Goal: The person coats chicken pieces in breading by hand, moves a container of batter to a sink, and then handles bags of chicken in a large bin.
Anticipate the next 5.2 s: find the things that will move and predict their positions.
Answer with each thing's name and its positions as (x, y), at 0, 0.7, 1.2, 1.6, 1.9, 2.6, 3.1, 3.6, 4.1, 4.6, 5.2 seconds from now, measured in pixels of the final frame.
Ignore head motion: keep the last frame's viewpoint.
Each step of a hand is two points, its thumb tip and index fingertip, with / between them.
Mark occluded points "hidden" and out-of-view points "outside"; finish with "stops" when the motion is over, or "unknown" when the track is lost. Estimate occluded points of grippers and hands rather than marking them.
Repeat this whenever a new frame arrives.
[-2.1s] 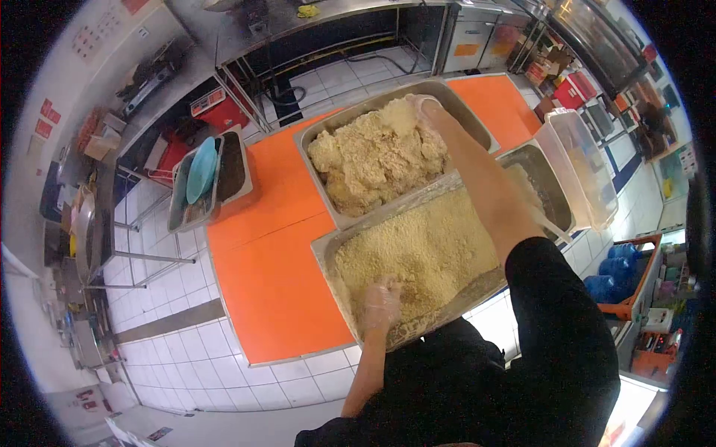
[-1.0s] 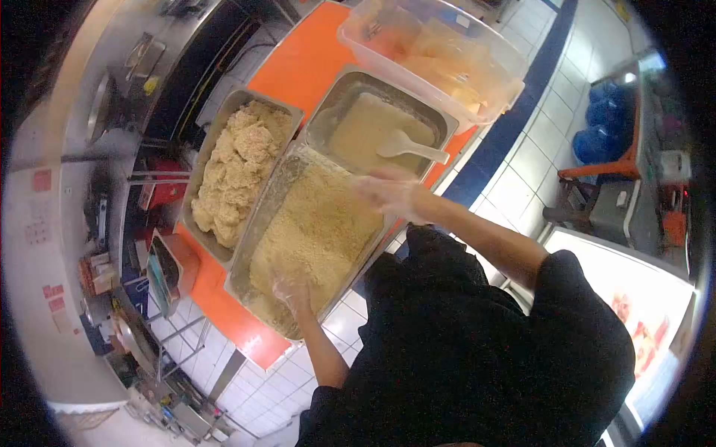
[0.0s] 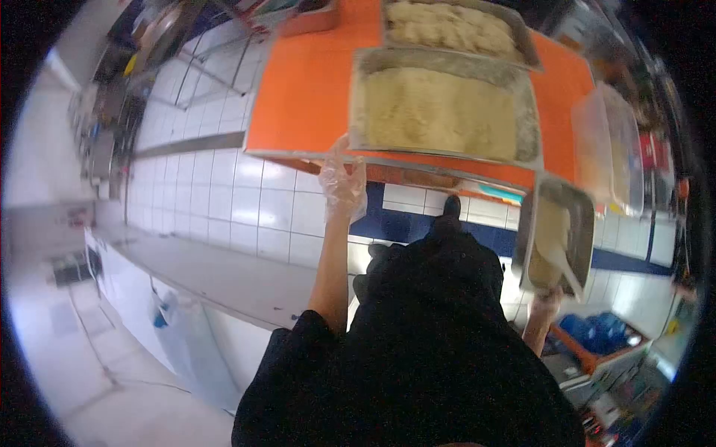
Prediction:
small steel batter pan with white spoon: (555, 237) (420, 36) (149, 127) (114, 146) (112, 137) (106, 119) (106, 100) (100, 92) (104, 98) (117, 100) (117, 100)
left hand: (357, 157)/(342, 140) (208, 203)/(202, 197) (163, 256)/(163, 258) (126, 217)/(127, 219) (107, 190)/(108, 192) (128, 182)/(131, 185) (83, 146)/(84, 147) (112, 146)/(113, 147) (88, 137)/(90, 139) (104, 114)/(106, 115) (103, 107)/(105, 108)
right hand: (541, 285)/(550, 280) (452, 144)/(460, 128) (163, 118)/(162, 118) (116, 136)/(120, 132) (114, 127)/(117, 123) (106, 111)/(109, 108) (106, 96)/(109, 94) (102, 87)/(103, 86) (106, 90)/(106, 89) (116, 92)/(118, 92) (96, 108)/(97, 109)

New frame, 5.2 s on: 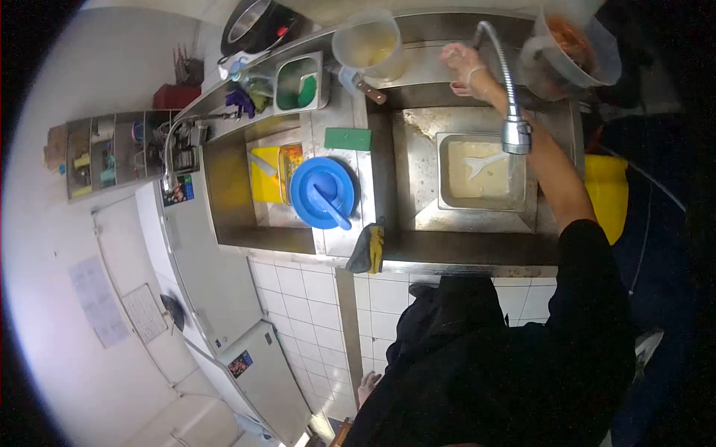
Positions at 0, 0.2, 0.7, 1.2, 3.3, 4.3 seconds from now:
left hand: (373, 368)/(371, 364) (380, 373)/(379, 369) (370, 368)/(373, 362) (338, 388)/(340, 383) (357, 407)/(361, 403) outside/(321, 446)
right hand: (444, 54)/(441, 54) (436, 46)/(436, 45) (553, 203)/(549, 198) (468, 224)/(467, 212) (280, 402)/(280, 400) (273, 404)/(273, 403)

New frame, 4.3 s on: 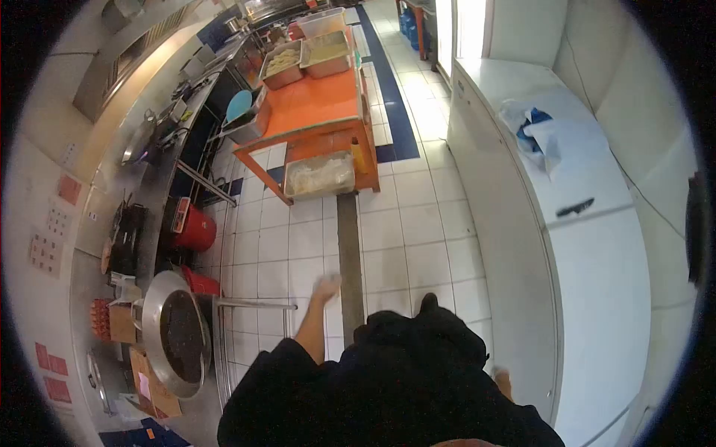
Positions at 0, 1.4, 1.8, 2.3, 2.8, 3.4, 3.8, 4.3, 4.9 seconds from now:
large steel pan of breading flour: (326, 54) (329, 49) (357, 54) (402, 60) (409, 92) (403, 130) (382, 125) stops
teal plastic lid with strainer and cloth: hidden (361, 18) (361, 18) (361, 18) (361, 18) (361, 18) (361, 18) (361, 18) (382, 46)
large white plastic bin: hidden (362, 41) (362, 41) (362, 41) (362, 41) (362, 41) (362, 41) (362, 41) (387, 56)
left hand: (340, 275)/(338, 275) (335, 64)/(337, 67) (356, 83)/(350, 89) (388, 66)/(381, 67) (385, 108)/(382, 110) (381, 122)/(377, 124) (401, 83)/(393, 85) (387, 33)/(383, 30) (381, 40)/(378, 35)
right hand: (491, 363)/(488, 367) (416, 37)/(416, 39) (373, 32)/(373, 32) (426, 55)/(426, 56) (431, 77)/(432, 80) (432, 126)/(434, 129) (412, 118)/(411, 121) (386, 53)/(387, 59) (384, 51)/(386, 59)

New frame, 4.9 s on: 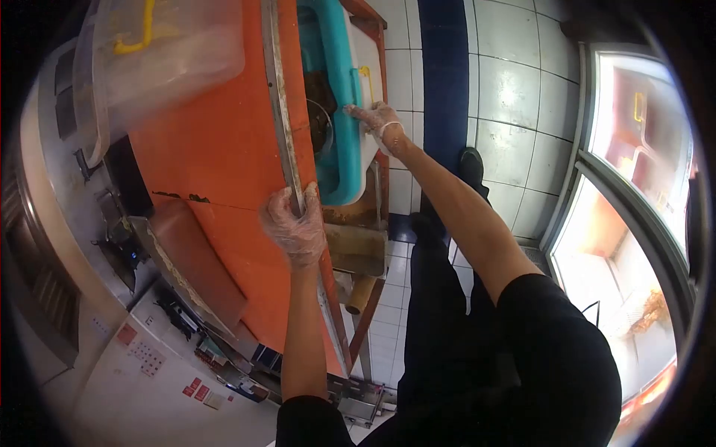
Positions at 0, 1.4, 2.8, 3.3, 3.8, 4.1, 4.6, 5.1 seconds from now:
teal plastic lid with strainer and cloth: (333, 103) (351, 112) (363, 209) (365, 256) (371, 274) (366, 255) (352, 247) (352, 240)
large white plastic bin: (368, 95) (399, 104) (345, 128) stops
left hand: (313, 187)/(288, 188) (311, 188)/(290, 190) (358, 285)/(362, 275) (370, 316)/(373, 315) (384, 325)/(380, 326) (379, 305)/(371, 306) (360, 296)/(365, 297) (360, 303)/(362, 300)
right hand: (349, 106)/(364, 113) (371, 136)/(371, 133) (387, 261)/(384, 250) (405, 310)/(403, 289) (414, 317)/(412, 301) (406, 298)/(403, 283) (388, 272)/(393, 255) (451, 270)/(455, 261)

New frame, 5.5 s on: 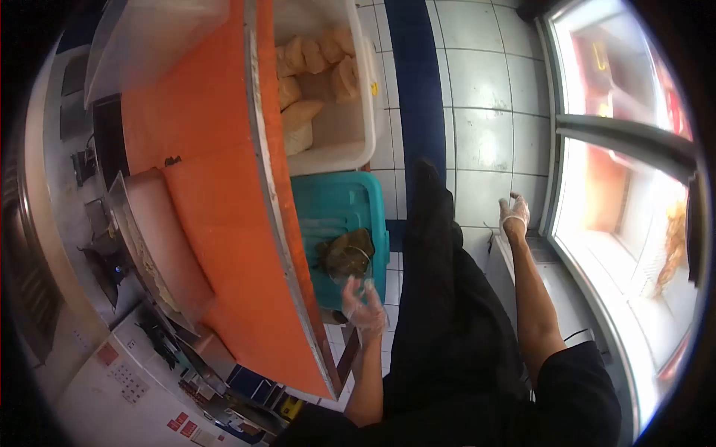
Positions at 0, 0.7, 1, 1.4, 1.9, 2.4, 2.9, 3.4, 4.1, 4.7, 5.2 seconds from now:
plastic bag of orange contents: (302, 113) (302, 113) (299, 113) (299, 114) (335, 99) (338, 97) (335, 98) (331, 89) stops
left hand: (368, 279)/(351, 275) (285, 105)/(271, 121) (278, 110)/(277, 120) (284, 110)/(278, 111) (336, 77)/(330, 76) (331, 76)/(327, 78) (337, 83)/(329, 86) (325, 70)/(319, 77) (313, 70)/(311, 74) (306, 67)/(300, 65) (278, 80)/(263, 87)
right hand: (502, 197)/(513, 190) (386, 19)/(384, 23) (355, 8)/(355, 13) (346, 8)/(344, 5) (346, 6)/(341, 2) stops

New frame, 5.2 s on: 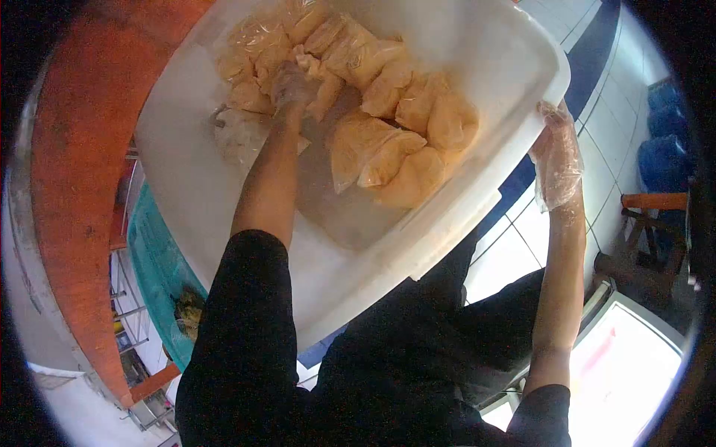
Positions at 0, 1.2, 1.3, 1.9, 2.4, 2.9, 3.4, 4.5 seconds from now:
plastic bag of orange contents: (320, 89) (336, 114) stops
plastic bag of orange contents: (282, 72) (282, 72) (282, 72) (282, 72) (298, 74) (314, 94) (311, 104) (324, 92)
plastic bag of orange contents: hidden (271, 60) (271, 60) (271, 60) (271, 60) (271, 60) (271, 60) (294, 73)
left hand: (321, 69)/(298, 58) (348, 82)/(342, 79) (348, 91)/(348, 83) (339, 74)/(341, 61) (318, 78)/(305, 55) (313, 106)/(307, 73) (302, 97)/(291, 87) (285, 77)/(278, 75)
right hand: (540, 92)/(533, 75) (548, 93)/(531, 75) (548, 92)/(530, 77) (550, 99)/(534, 89) (551, 89)/(527, 80) (542, 95)/(526, 81) (549, 95)/(530, 83) (552, 103)/(536, 95)

